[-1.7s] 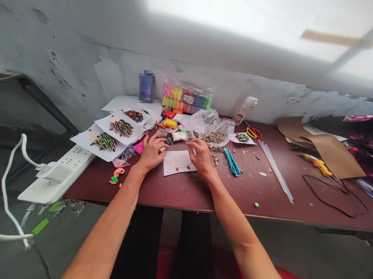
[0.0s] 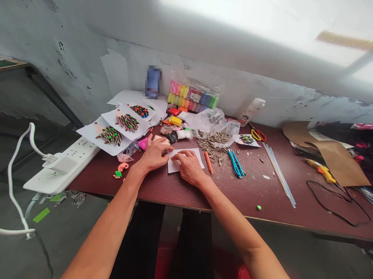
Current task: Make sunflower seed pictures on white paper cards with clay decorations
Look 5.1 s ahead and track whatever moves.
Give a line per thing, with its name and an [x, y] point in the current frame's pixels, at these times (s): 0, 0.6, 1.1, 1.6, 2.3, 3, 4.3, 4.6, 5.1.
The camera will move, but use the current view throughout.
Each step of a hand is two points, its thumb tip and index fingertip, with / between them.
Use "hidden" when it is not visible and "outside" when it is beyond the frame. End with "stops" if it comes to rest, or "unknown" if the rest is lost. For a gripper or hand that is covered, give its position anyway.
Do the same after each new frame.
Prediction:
left hand: [167, 154]/[174, 151] [171, 163]/[176, 146] stops
right hand: [181, 162]/[172, 159] [181, 163]/[170, 160] [181, 164]/[170, 163] [180, 163]/[171, 162] [184, 165]/[173, 162] [185, 165]/[175, 164] [190, 165]/[179, 164] [188, 165]/[177, 164] [188, 163]/[179, 161]

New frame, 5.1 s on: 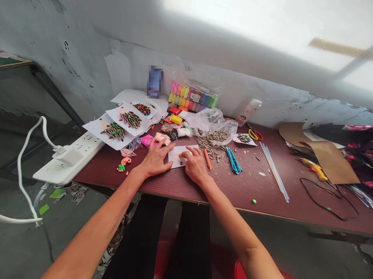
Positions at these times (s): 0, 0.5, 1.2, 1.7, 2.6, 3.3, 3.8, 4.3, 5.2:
left hand: [172, 161]/[177, 145] [171, 161]/[176, 146] [171, 161]/[177, 146] [171, 161]/[177, 147] [171, 161]/[177, 147] [171, 161]/[176, 146] [168, 153]/[175, 145] [160, 148]/[166, 145] [179, 134]/[182, 129]
right hand: [188, 159]/[179, 157] [186, 159]/[176, 156] [188, 161]/[180, 160] [193, 161]/[183, 157] [188, 159]/[181, 156] [194, 161]/[184, 154] [201, 152]/[194, 146] [191, 146]/[189, 148] [197, 141]/[194, 141]

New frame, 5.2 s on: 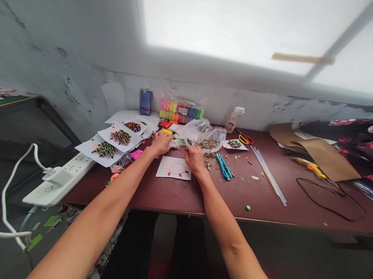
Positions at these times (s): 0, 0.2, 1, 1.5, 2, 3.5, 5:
small plastic bag of white clay: [177, 143] [175, 142] [168, 153] stops
left hand: [169, 146]/[172, 141] [168, 147]/[171, 141] [169, 153]/[167, 151] [166, 152]/[165, 150] stops
right hand: [186, 151]/[183, 151] [185, 147]/[183, 145] [176, 153]/[174, 154] [171, 157]/[174, 158] [171, 155]/[173, 159] [171, 156]/[173, 159] [173, 158]/[176, 160]

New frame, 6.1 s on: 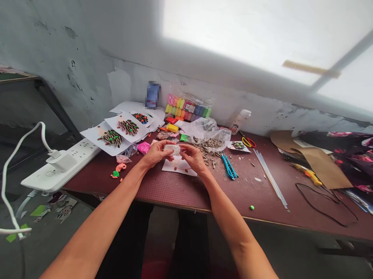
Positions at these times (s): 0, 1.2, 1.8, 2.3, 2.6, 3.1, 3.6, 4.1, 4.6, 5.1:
small plastic bag of white clay: [173, 150] [174, 151] [171, 147] [169, 149] [171, 149] [165, 150] [166, 152] [167, 152] [174, 153] [174, 156]
small piece of white clay: hidden hidden [190, 149] [191, 154] [190, 158] [187, 162] [183, 163] stops
left hand: [177, 151]/[175, 145] [180, 151]/[175, 151] [173, 148]/[171, 144] [172, 144]/[170, 144] [176, 146]/[173, 146] [170, 138]/[168, 144] [171, 143]/[169, 145] [173, 141]/[170, 146] [178, 151]/[176, 150] [179, 150]/[177, 152]
right hand: [179, 153]/[177, 146] [175, 155]/[175, 154] [186, 148]/[186, 149] [191, 154]/[190, 152] [191, 159]/[184, 153] [186, 162]/[186, 159] [188, 161]/[183, 160] [187, 159]/[184, 158] [181, 158]/[180, 154] [178, 159]/[178, 153]

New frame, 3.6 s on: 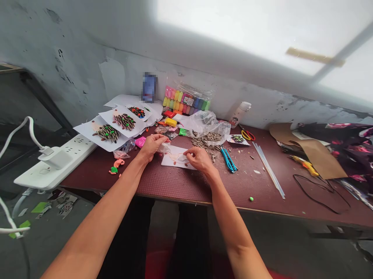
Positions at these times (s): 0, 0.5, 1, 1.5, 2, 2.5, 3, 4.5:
small plastic bag of white clay: [165, 146] [166, 146] [173, 148] stops
left hand: [170, 137]/[168, 139] [172, 135]/[169, 140] [178, 145]/[176, 144] [179, 144]/[177, 147] [179, 144]/[176, 148] [182, 148]/[177, 152] [181, 147]/[178, 150] [180, 148]/[179, 148]
right hand: [188, 155]/[183, 155] [187, 153]/[184, 153] [180, 152]/[179, 149] [178, 154]/[178, 147] [179, 152]/[177, 148] [180, 152]/[179, 153] [183, 152]/[179, 150] [182, 150]/[180, 148]

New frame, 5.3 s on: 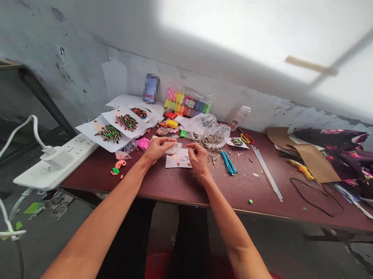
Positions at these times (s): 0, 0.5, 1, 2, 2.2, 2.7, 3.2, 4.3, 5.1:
small plastic bag of white clay: [171, 147] [169, 144] hidden hidden hidden hidden [155, 131] stops
right hand: [190, 149]/[185, 147] [189, 150]/[187, 150] [194, 143]/[195, 151] [194, 148]/[189, 149] [190, 144]/[188, 152] [184, 148]/[182, 147] [182, 152]/[181, 153] [192, 150]/[188, 152] [185, 155]/[183, 157]

